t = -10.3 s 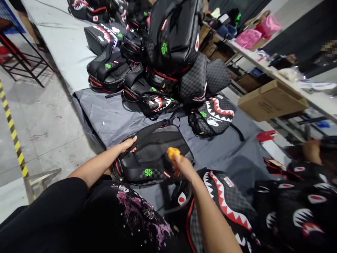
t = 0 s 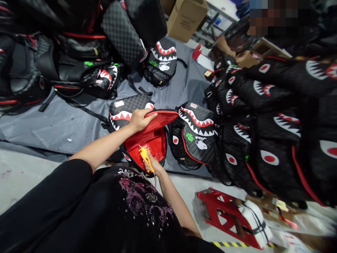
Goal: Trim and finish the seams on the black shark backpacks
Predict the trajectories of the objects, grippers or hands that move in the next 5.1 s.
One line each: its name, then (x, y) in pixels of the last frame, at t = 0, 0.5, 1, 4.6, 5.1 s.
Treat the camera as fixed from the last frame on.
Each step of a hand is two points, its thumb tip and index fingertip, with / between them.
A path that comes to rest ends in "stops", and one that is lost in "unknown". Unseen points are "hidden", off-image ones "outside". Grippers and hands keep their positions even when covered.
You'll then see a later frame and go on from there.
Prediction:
yellow air blow gun: (145, 156) (173, 152) (170, 155) hidden (184, 150)
black shark backpack: (140, 132) (139, 134) (139, 131) (222, 129) (222, 129)
black shark backpack: (124, 35) (124, 35) (124, 35) (126, 57) (133, 129)
left hand: (157, 114)/(146, 120) (158, 117)/(149, 122) (158, 116)/(150, 120) (135, 75)/(135, 79) (162, 93)/(143, 91)
right hand: (149, 150)/(145, 161) (171, 149)/(176, 157) (169, 149)/(176, 161) unknown

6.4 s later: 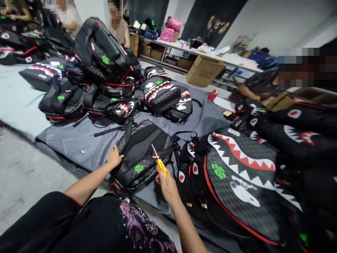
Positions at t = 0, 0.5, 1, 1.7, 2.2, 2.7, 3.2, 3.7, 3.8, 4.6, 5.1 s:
yellow air blow gun: (161, 167) (149, 157) (146, 154) (177, 166) (189, 169) (169, 203) (149, 199) (151, 196) (151, 197) (151, 217) (134, 214)
black shark backpack: (143, 156) (142, 153) (139, 151) (138, 151) (139, 153) (141, 156) (142, 152) (143, 150) (142, 151) (143, 148) (141, 148)
left hand: (122, 155)/(115, 144) (118, 147)/(124, 155) (125, 152)/(125, 154) (143, 180)/(145, 167) (144, 171)/(145, 164) (126, 154)/(123, 149) (123, 151)/(128, 156) (124, 151)/(131, 160) (123, 150)/(131, 159) (124, 150)/(133, 155) (127, 158)/(127, 155)
right hand: (159, 171)/(158, 170) (149, 155)/(152, 160) (147, 153)/(149, 157) (174, 168)/(180, 174) (183, 176)/(185, 180) (168, 208)/(170, 210) (146, 203)/(150, 207) (148, 201)/(152, 205) (148, 201)/(151, 205) (146, 221)/(147, 225) (130, 216)/(133, 221)

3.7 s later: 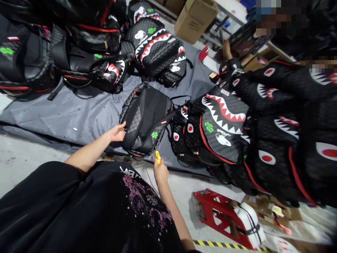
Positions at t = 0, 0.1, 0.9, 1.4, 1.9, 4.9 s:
yellow air blow gun: (157, 157) (157, 157) (159, 170) (145, 172) (146, 165) hidden
black shark backpack: (146, 119) (146, 120) (147, 117) (145, 117) (146, 116) (136, 106)
left hand: (126, 123)/(135, 131) (126, 122)/(135, 129) (128, 121)/(136, 126) (133, 129)/(131, 126) (141, 141)/(154, 135) (140, 96)/(135, 107)
right hand: (156, 160)/(158, 163) (156, 161)/(158, 163) (157, 174)/(156, 176) (143, 174)/(144, 176) (145, 168)/(145, 168) unknown

